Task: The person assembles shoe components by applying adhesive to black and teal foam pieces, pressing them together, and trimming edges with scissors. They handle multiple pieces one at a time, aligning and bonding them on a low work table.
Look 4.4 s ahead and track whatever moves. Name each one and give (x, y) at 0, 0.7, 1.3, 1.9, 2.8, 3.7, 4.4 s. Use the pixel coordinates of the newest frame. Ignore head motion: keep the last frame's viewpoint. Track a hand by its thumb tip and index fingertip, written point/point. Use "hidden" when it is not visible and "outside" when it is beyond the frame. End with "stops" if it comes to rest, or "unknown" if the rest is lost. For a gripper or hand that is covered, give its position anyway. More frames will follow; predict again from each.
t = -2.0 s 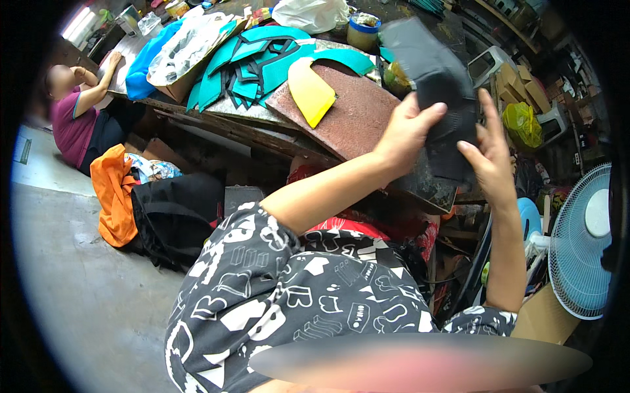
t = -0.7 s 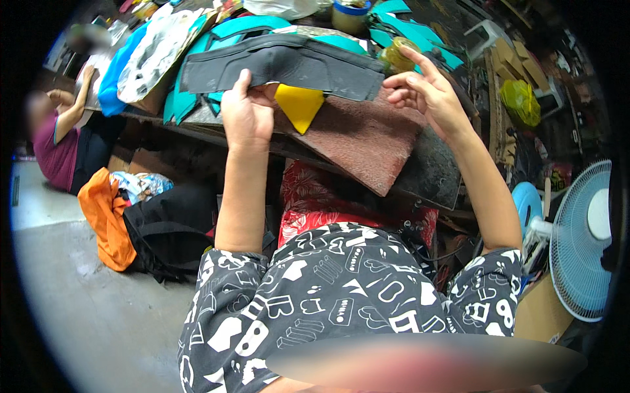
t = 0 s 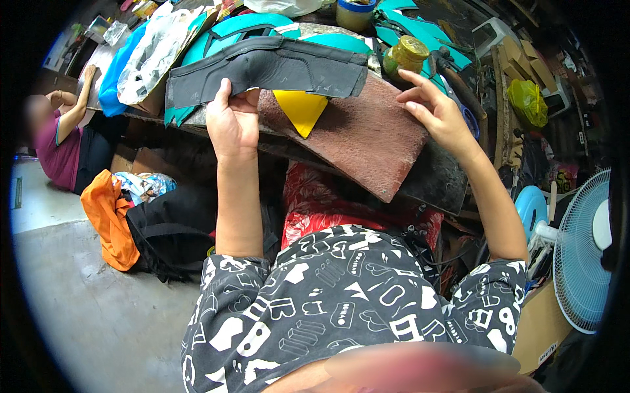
black leather shoe upper: (268, 67) (293, 59) (261, 35) (265, 43) (265, 43) (242, 61) (289, 52)
yellowish glue jar: (405, 59) (405, 59) (405, 59) (403, 61) (402, 63) (401, 72) (401, 72)
left hand: (220, 81)/(227, 70) (262, 68)/(270, 57) (227, 44)/(249, 44) (423, 67)/(423, 52) (405, 24)/outside (326, 45)/(310, 4) (297, 76)/(306, 4)
right hand: (407, 103)/(400, 72) (419, 95)/(416, 71) (419, 73)/(437, 35) (404, 67)/(439, 31) (407, 75)/(411, 51) (421, 88)/(433, 74) (443, 69)/(440, 41)

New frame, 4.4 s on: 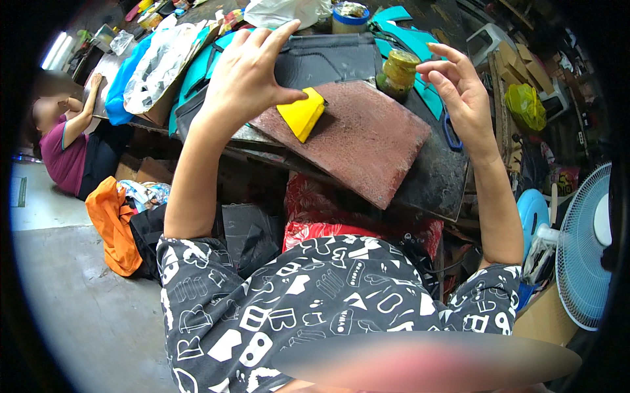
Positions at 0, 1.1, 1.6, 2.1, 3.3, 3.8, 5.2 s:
black leather shoe upper: (285, 65) hidden hidden (313, 164) (325, 144) (339, 150) (320, 151)
right hand: (432, 75)/(428, 48) (408, 143)/(394, 138) (416, 165)/(399, 159) (417, 183)/(407, 183) (426, 116)/(418, 88) (439, 107)/(441, 65) (399, 70)/(400, 32)

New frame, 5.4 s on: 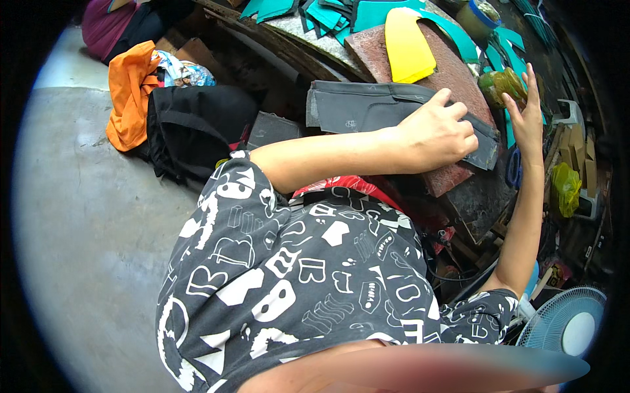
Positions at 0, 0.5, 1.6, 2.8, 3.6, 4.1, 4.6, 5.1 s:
black leather shoe upper: (396, 108) (415, 117) stops
yellowish glue jar: (502, 88) (503, 88) (503, 80) (504, 85) (503, 86) (522, 60) (452, 1) outside
left hand: (454, 146)/(458, 141) (452, 190)/(500, 196) (494, 91)/(502, 45) (487, 99)/(507, 49) (484, 93)/(505, 51) (510, 77)/(527, 23) (451, 9)/outside outside
right hand: (506, 90)/(526, 64) (508, 96)/(534, 70) (496, 76)/(523, 55) (506, 92)/(515, 78) (525, 132)/(528, 129) (516, 150)/(524, 145) (515, 148)/(524, 139) (515, 146)/(524, 137)

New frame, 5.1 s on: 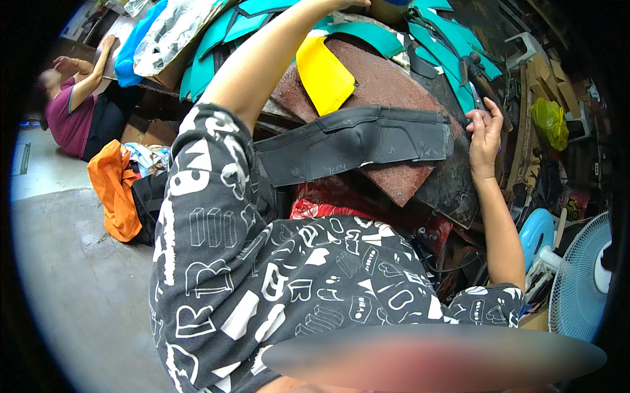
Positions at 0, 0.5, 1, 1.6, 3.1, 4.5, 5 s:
yellowish glue jar: outside outside outside outside (451, 76) (447, 80) (443, 73)
left hand: outside (258, 14)/outside (237, 80)/(226, 62) (363, 4)/outside (448, 82)/(464, 55) (447, 84)/(457, 59) (429, 70)/(416, 6)
right hand: (476, 113)/(483, 99) (474, 110)/(481, 95) (487, 70)/(487, 51) (471, 81)/(472, 61) (434, 89)/(475, 45) (483, 95)/(466, 85) (440, 77)/(459, 30)

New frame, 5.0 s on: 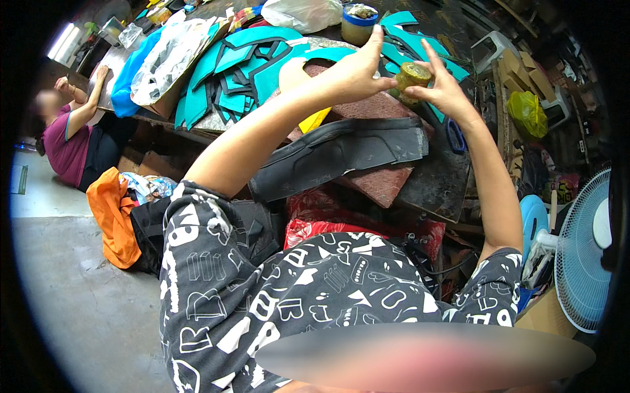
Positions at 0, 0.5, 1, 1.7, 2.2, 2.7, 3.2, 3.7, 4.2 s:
black leather shoe upper: (338, 148) (338, 148) (338, 148) (338, 148) (338, 148) (338, 148) (332, 148) (318, 116) (318, 112)
yellowish glue jar: (411, 84) (383, 32) (366, 25) (356, 14) (335, 9) (330, 14) (321, 24) stops
left hand: (396, 82)/(377, 25) (358, 62)/(350, 30) (364, 60)/(358, 17) (363, 41)/(359, 1) (341, 29)/(335, 14) (331, 32)/(321, 18) (260, 66)/(258, 68) (256, 85)/(278, 78) (321, 95)/(327, 58)
right hand: (407, 87)/(419, 40) (381, 28)/outside outside outside (393, 15)/outside (373, 67)/(380, 15) (345, 144)/(327, 82) (357, 108)/(386, 17) (387, 91)/(390, 38)

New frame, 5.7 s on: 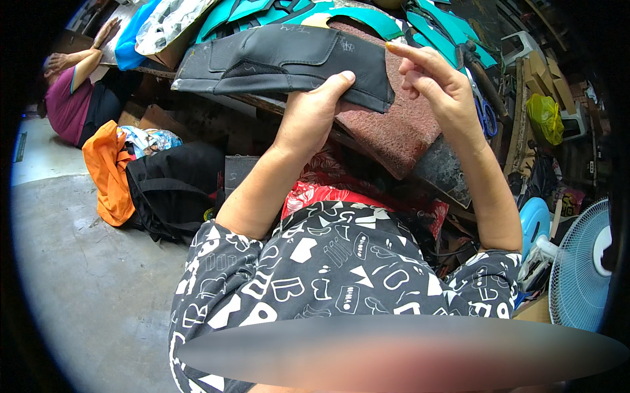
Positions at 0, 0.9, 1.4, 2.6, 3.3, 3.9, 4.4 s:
black leather shoe upper: (285, 61) (288, 55) (290, 57) (291, 58) (370, 61) (484, 68) (500, 70)
left hand: (346, 73)/(348, 58) (345, 67)/(354, 62) (345, 67)/(352, 57) (348, 73)/(352, 62) (394, 136)/(400, 103) (401, 122)/(402, 103) (316, 50)/(301, 20)
right hand: (409, 74)/(388, 46) (410, 99)/(384, 85) (413, 111)/(387, 101) (418, 104)/(395, 85) (449, 66)/(439, 27) (502, 53)/(530, 48) (429, 84)/(444, 48)

